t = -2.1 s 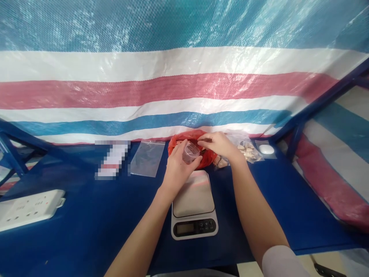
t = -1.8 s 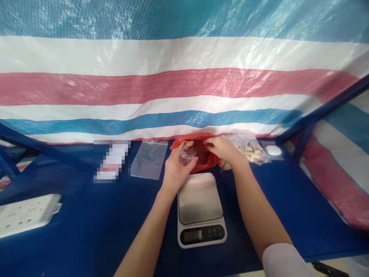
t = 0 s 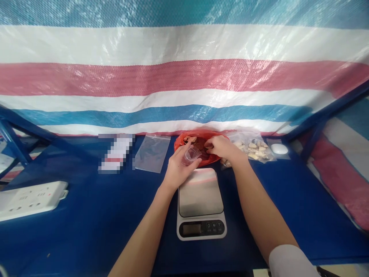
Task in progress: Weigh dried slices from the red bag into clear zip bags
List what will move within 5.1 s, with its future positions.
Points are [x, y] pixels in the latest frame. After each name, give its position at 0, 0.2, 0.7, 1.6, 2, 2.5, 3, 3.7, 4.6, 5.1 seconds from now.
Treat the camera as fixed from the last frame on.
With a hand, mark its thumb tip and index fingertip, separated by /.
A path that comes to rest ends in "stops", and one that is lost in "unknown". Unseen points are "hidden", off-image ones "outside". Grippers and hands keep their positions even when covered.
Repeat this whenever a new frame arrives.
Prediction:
clear zip bag: [192, 155] [192, 155] [190, 155] [186, 162] [185, 157] [186, 157] [185, 158] [186, 158] [185, 163] [182, 159]
small dried slice: [209, 148] [209, 147] [197, 145] hidden hidden hidden hidden hidden hidden hidden
small dried slice: hidden hidden hidden hidden hidden hidden [197, 143] [201, 142] [186, 158] hidden
left hand: [199, 160]/[193, 141] [199, 160]/[193, 141] [200, 160]/[189, 139] [202, 165]/[193, 145] [197, 159]/[188, 140] [196, 161]/[190, 145] [195, 161]/[189, 146] [196, 161]/[188, 145] [199, 167]/[193, 146] [194, 163]/[185, 143]
right hand: [208, 151]/[204, 148] [208, 149]/[203, 147] [201, 147]/[194, 142] [192, 158]/[182, 157] [207, 145]/[199, 140] [200, 147]/[194, 147] [199, 146]/[196, 147] [202, 143]/[198, 143] [191, 157]/[193, 167] [197, 150]/[189, 149]

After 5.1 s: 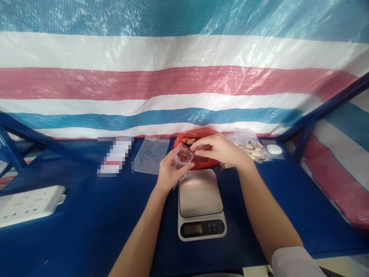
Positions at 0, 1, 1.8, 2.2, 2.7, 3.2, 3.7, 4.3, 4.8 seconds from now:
clear zip bag: [182, 160] [181, 159] [181, 159] [181, 159] [181, 159] [183, 159] [187, 162] [187, 167] [184, 167]
bunch of pale dried slices: [189, 141] [186, 140] [188, 139] [187, 143] [191, 144] [191, 146] [192, 153] [192, 160] [187, 161]
left hand: [194, 164]/[185, 145] [190, 164]/[185, 146] [190, 163]/[184, 146] [191, 163]/[185, 146] [190, 162]/[184, 146] [194, 164]/[188, 147] [197, 168]/[191, 148] [200, 173]/[195, 150] [199, 172]/[196, 155]
right hand: [197, 151]/[189, 151] [192, 143]/[185, 139] [192, 142]/[190, 137] [188, 144]/[188, 141] [193, 146]/[188, 143] [197, 147]/[191, 141] [196, 154]/[189, 155] [199, 162]/[190, 169] [193, 163]/[183, 165]

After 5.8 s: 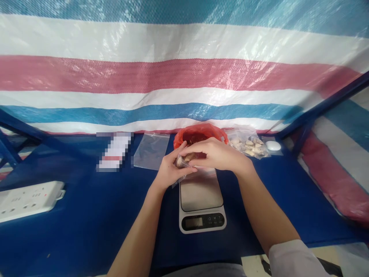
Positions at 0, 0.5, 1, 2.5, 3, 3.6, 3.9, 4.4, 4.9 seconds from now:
clear zip bag: [181, 165] [184, 159] [185, 162] [201, 174] [204, 173] stops
left hand: [198, 171]/[191, 147] [195, 168]/[189, 145] [197, 175]/[188, 148] [190, 189]/[188, 170] [177, 177]/[178, 164] [172, 177]/[170, 162] stops
right hand: [191, 161]/[179, 160] [193, 153]/[190, 154] [194, 156]/[194, 163] [226, 178]/[222, 175] [240, 169]/[234, 168] [230, 176]/[227, 165] [230, 176]/[226, 165] [230, 176]/[227, 165] [233, 176]/[230, 166]

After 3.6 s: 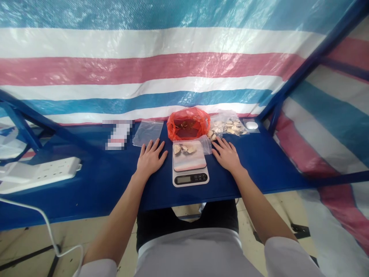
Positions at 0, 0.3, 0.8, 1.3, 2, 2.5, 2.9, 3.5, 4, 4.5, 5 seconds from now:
left hand: [166, 152]/[164, 142] [166, 152]/[164, 142] [166, 152]/[163, 142] [165, 151]/[164, 142] [182, 152]/[185, 144] [184, 151]/[187, 146] [190, 132]/[192, 128] [194, 130]/[189, 130] [188, 127]/[186, 132] [182, 129]/[183, 132] [180, 129]/[180, 132]
right hand: [213, 150]/[211, 142] [213, 150]/[211, 142] [213, 149]/[212, 142] [215, 149]/[213, 142] [207, 147]/[206, 141] [207, 144]/[203, 140] [201, 133]/[193, 131] [202, 128]/[201, 124] [199, 125]/[198, 125] [198, 129]/[198, 130] [199, 128]/[199, 130]

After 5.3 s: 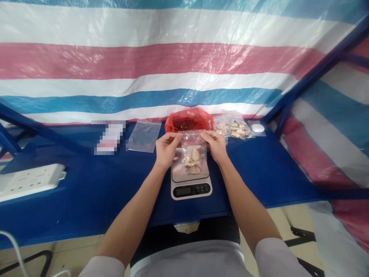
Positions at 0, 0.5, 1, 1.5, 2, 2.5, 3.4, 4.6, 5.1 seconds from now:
left hand: [182, 135]/[182, 138] [186, 136]/[184, 139] [189, 139]/[188, 141] [188, 140]/[187, 143] [188, 141]/[187, 142] [191, 142]/[189, 141] [190, 142]/[189, 142] [189, 141]/[189, 143] [189, 135]/[189, 138]
right hand: [201, 133]/[199, 134] [198, 135]/[198, 137] [197, 136]/[197, 138] [199, 136]/[197, 139] [197, 136]/[195, 141] [196, 139]/[194, 145] [194, 140]/[193, 142] [194, 140]/[195, 143] [202, 133]/[199, 137]

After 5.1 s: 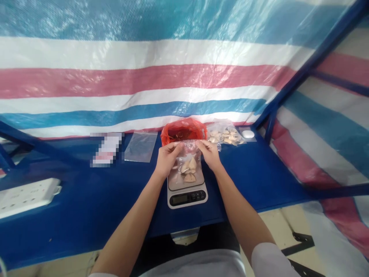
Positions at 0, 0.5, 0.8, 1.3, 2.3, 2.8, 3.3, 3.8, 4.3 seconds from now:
clear zip bag: [188, 162] [209, 142] [223, 129] [217, 128] [216, 132] stops
right hand: [196, 142]/[194, 146] [217, 143]/[214, 141] [228, 125]/[225, 126] [221, 122]/[219, 122] [221, 133]/[216, 129] [208, 157]/[203, 153] stops

